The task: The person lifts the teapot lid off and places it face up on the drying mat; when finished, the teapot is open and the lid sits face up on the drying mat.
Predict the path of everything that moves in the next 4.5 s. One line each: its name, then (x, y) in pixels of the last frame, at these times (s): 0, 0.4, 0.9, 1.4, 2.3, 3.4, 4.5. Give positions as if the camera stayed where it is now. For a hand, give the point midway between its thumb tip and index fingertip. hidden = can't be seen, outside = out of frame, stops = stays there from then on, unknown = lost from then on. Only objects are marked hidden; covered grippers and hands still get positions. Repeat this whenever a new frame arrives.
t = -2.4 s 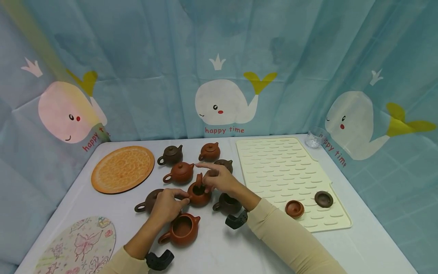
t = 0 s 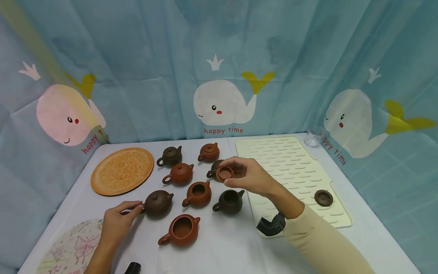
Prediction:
small red clay teapot lid: (225, 174) (242, 171) (268, 168) (288, 167) (307, 175) (308, 181) (306, 181)
right hand: (217, 177) (237, 172) (265, 170) (285, 169) (303, 175) (304, 182) (299, 165)

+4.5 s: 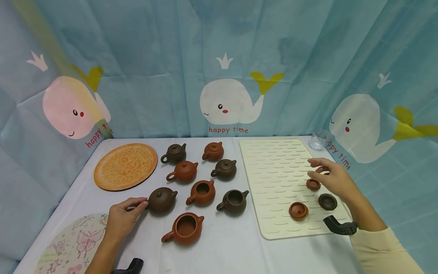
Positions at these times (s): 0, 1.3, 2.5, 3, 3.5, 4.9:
right hand: (305, 168) (257, 154) (182, 173) (162, 179) (153, 188) (152, 195)

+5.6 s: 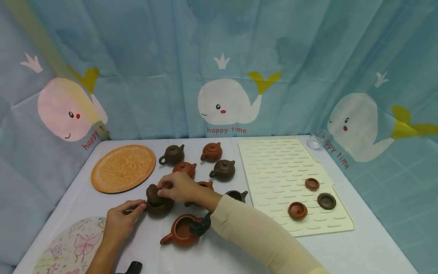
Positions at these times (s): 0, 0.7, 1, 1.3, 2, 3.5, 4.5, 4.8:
large dark brown teapot lid: (155, 194) (159, 187) (160, 187) (163, 185) (165, 180) (227, 171) (280, 177) (288, 176)
right hand: (152, 193) (160, 189) (159, 185) (157, 182) (159, 180) (221, 175) (277, 179) (284, 178)

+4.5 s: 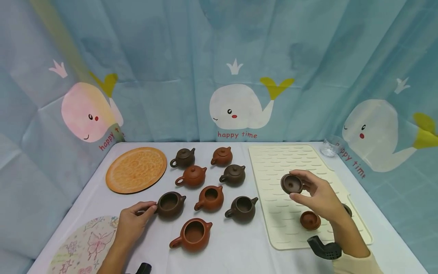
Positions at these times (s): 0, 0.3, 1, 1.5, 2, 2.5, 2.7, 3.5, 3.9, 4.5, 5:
large dark brown teapot lid: (292, 184) (299, 183) (299, 194) stops
left hand: (150, 206) (150, 206) (150, 206) (150, 205) (150, 205) (146, 203) (141, 198) (182, 174) (202, 166) (221, 162) (220, 165)
right hand: (288, 185) (295, 185) (294, 196) (293, 199) (295, 196) (302, 185) (303, 179) (283, 157) (264, 153) (236, 157) (232, 161)

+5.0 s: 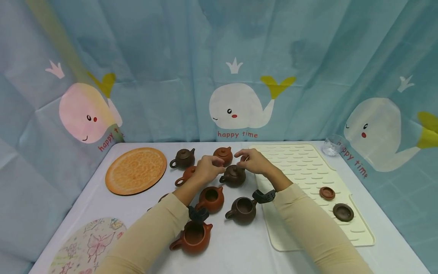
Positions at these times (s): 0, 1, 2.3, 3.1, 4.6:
small dark brown teapot lid: (234, 170) (234, 170) (233, 169) (236, 161) (250, 160)
left hand: (220, 166) (222, 177) stops
right hand: (232, 162) (227, 170) (230, 166) (237, 160) (237, 160)

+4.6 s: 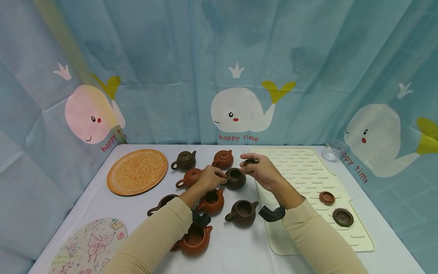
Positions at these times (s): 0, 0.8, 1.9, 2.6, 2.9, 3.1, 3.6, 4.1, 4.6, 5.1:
small dark brown teapot lid: (250, 163) (256, 161) (299, 158) (309, 166) (312, 169) (313, 172) (314, 179) (314, 183) stops
right hand: (237, 162) (248, 161) (292, 158) (303, 165) (306, 169) (307, 172) (308, 179) (308, 185) (308, 184) (311, 172)

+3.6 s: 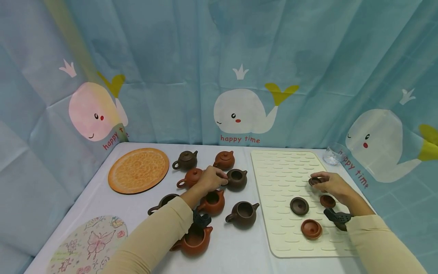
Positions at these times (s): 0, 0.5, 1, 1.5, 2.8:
left hand: (223, 182) (223, 181) (223, 182) (222, 178) (181, 167)
right hand: (309, 182) (309, 187) (309, 187) (312, 175) (296, 162)

